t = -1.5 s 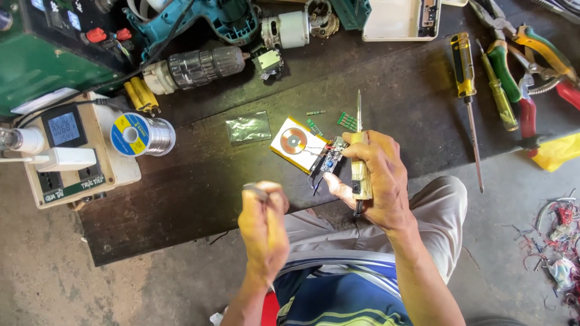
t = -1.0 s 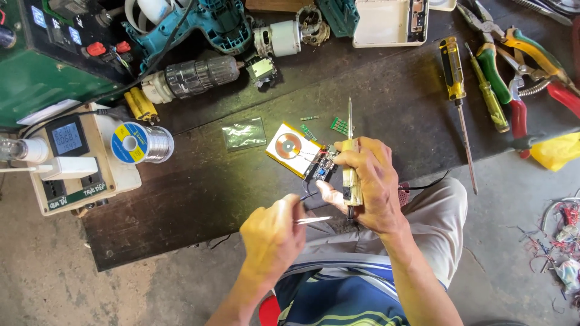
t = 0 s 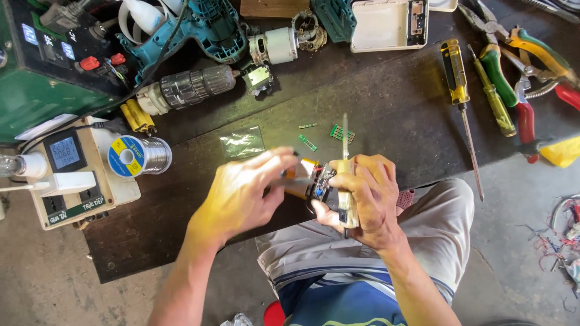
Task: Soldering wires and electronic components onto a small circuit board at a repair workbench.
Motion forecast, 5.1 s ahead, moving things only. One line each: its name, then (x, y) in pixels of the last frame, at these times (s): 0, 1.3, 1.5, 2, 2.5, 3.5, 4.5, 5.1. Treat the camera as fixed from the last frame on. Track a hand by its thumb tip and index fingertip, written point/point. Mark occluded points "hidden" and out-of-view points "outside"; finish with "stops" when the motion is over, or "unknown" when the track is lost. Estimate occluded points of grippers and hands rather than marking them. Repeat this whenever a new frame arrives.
yellow-handled soldering iron: (346, 184) (346, 188) (357, 187) (409, 179) (401, 174) (383, 199) (378, 219) (384, 227)
metal tweezers: (288, 183) (269, 228) (269, 231) (270, 227) (267, 121) (267, 131) stops
battery pack with copper coil and circuit board: (308, 178) (292, 198) (292, 198) (287, 197) stops
small narrow green circuit board: (308, 142) (308, 142) (308, 142) (308, 142) (308, 142) (334, 220) (334, 233) (337, 233)
left hand: (279, 185)/(294, 165) (274, 223)/(278, 196) (279, 223)/(274, 190) (276, 225)/(272, 196) (269, 134)/(261, 120) (326, 238)/(328, 236) (333, 241)/(326, 229) (332, 241)/(326, 230)
right hand: (315, 203)/(329, 183) (326, 197)/(335, 187) (329, 203)/(346, 192) (382, 182)/(405, 184) (377, 174)/(388, 176) (358, 208)/(382, 210) (349, 236)/(378, 228) (352, 241)/(380, 235)

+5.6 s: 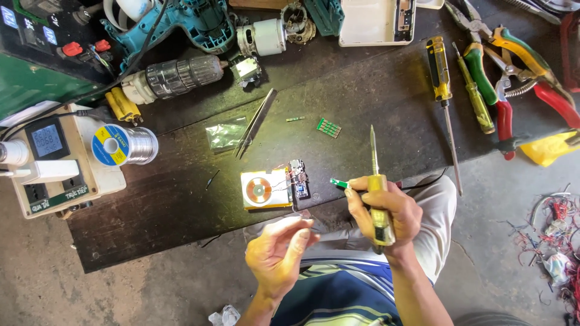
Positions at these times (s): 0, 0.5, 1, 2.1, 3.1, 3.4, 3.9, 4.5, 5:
left hand: (306, 232)/(302, 222) (239, 225)/(231, 218) (225, 214)/(219, 213) (227, 213)/(222, 213) (230, 214)/(225, 211) (230, 214)/(225, 212) (237, 214)/(231, 209) (277, 209)/(281, 192) (276, 206)/(283, 193)

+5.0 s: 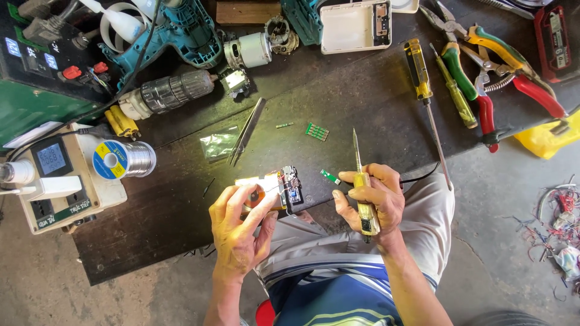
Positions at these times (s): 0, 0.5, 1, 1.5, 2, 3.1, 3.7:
yellow-handled soldering iron: (363, 190) (368, 193) (395, 238) (436, 249) (489, 284) outside outside
left hand: (269, 209)/(275, 196) (266, 233)/(254, 222) (403, 272)/(410, 251) (464, 282)/(471, 280) (509, 315)/(501, 302) outside outside
right hand: (337, 190)/(356, 194) (338, 196)/(363, 198) (381, 245)/(382, 238) (461, 271)/(454, 253) (474, 294)/(483, 272) outside outside

